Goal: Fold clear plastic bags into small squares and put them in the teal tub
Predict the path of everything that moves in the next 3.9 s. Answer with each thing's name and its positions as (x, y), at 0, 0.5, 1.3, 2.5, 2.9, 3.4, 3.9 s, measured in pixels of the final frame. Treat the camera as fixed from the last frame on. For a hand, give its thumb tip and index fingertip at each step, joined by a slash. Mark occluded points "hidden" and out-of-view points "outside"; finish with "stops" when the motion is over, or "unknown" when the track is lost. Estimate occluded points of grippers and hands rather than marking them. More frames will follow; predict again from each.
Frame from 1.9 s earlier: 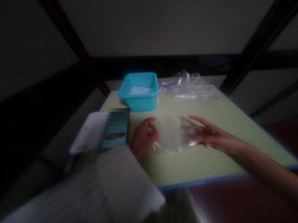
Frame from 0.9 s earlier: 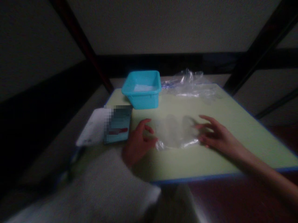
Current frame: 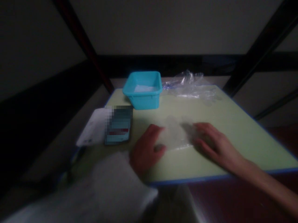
clear plastic bag: (177, 133) (176, 131) (176, 132) (170, 133) (173, 134) (177, 134) (174, 132)
left hand: (163, 147)/(166, 131) (181, 171)/(181, 141) (178, 138)/(175, 123) (174, 144)/(168, 125) (173, 145)/(168, 125) (169, 153)/(168, 128) (173, 177)/(182, 147)
right hand: (197, 141)/(191, 125) (185, 165)/(180, 135) (180, 137)/(176, 119) (172, 142)/(172, 123) (180, 137)/(181, 119) (194, 138)/(191, 140) (189, 146)/(194, 149)

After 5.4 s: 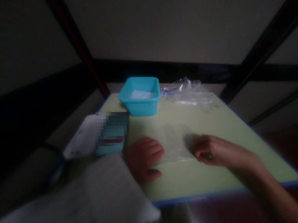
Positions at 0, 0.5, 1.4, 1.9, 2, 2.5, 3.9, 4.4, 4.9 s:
clear plastic bag: (173, 142) (174, 143) (174, 142) (175, 140) (176, 141) (182, 146) (181, 138) (180, 142) (175, 144)
left hand: (165, 177)/(164, 156) (166, 176)/(163, 157) (165, 174)/(163, 156) (161, 156)/(163, 153) (158, 150)/(161, 151) (155, 145)/(159, 145) (157, 146)/(162, 132) (158, 146)/(164, 137) (160, 147)/(167, 137)
right hand: (198, 158)/(200, 166) (200, 158)/(201, 164) (198, 153)/(195, 153) (199, 148)/(197, 150) (200, 144)/(197, 146) (209, 139)/(210, 143) (193, 126)/(199, 128) (199, 140)/(207, 143) (191, 134)/(187, 129)

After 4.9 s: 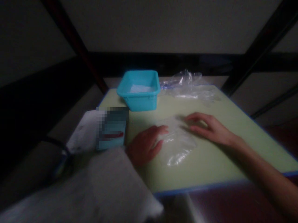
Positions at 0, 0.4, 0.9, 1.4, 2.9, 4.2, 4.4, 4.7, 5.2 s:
clear plastic bag: (176, 138) (174, 140) (174, 140) (173, 139) stops
left hand: (161, 141)/(167, 131) (167, 150)/(176, 132) (166, 148)/(176, 132) (161, 139)/(165, 137) (184, 192)/(182, 162) (164, 188)/(173, 155) (163, 187)/(172, 155) (164, 187)/(173, 156) (169, 170)/(173, 141)
right hand: (192, 128)/(187, 123) (185, 146)/(176, 120) (185, 147)/(176, 120) (185, 147)/(175, 121) (183, 144)/(173, 122) (179, 144)/(174, 123) stops

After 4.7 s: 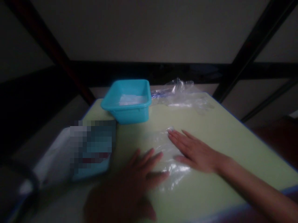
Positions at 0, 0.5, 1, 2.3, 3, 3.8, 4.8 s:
left hand: outside/(169, 177) (166, 198)/(169, 159) (167, 169)/(161, 141) (162, 162)/(152, 135) (161, 159)/(155, 136) (169, 171)/(161, 140) (168, 173)/(161, 140)
right hand: (176, 162)/(169, 136) (175, 162)/(169, 136) (170, 159)/(168, 132) (170, 160)/(169, 133) (170, 160)/(169, 134) (170, 161)/(170, 134) (185, 165)/(174, 130)

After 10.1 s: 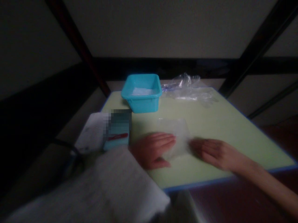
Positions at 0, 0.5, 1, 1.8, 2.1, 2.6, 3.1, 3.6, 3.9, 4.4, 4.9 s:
clear plastic bag: (174, 138) (174, 140) (173, 138) (170, 130) (171, 125) stops
left hand: (171, 169)/(177, 144) (171, 169)/(176, 145) (164, 138)/(167, 131) (155, 128)/(160, 124) (153, 126)/(157, 123) (154, 129)/(153, 120) (155, 135)/(152, 117) (153, 134)/(154, 117) (153, 133)/(155, 117) (153, 134)/(155, 119) (155, 132)/(157, 121)
right hand: (203, 155)/(195, 155) (202, 157)/(192, 154) (196, 146)/(188, 143) (188, 129)/(189, 133) (186, 126)/(185, 119) (185, 124)/(186, 115) (186, 124)/(185, 114) (185, 123)/(184, 113) (186, 122)/(184, 114) (187, 121)/(184, 118) (188, 121)/(184, 117)

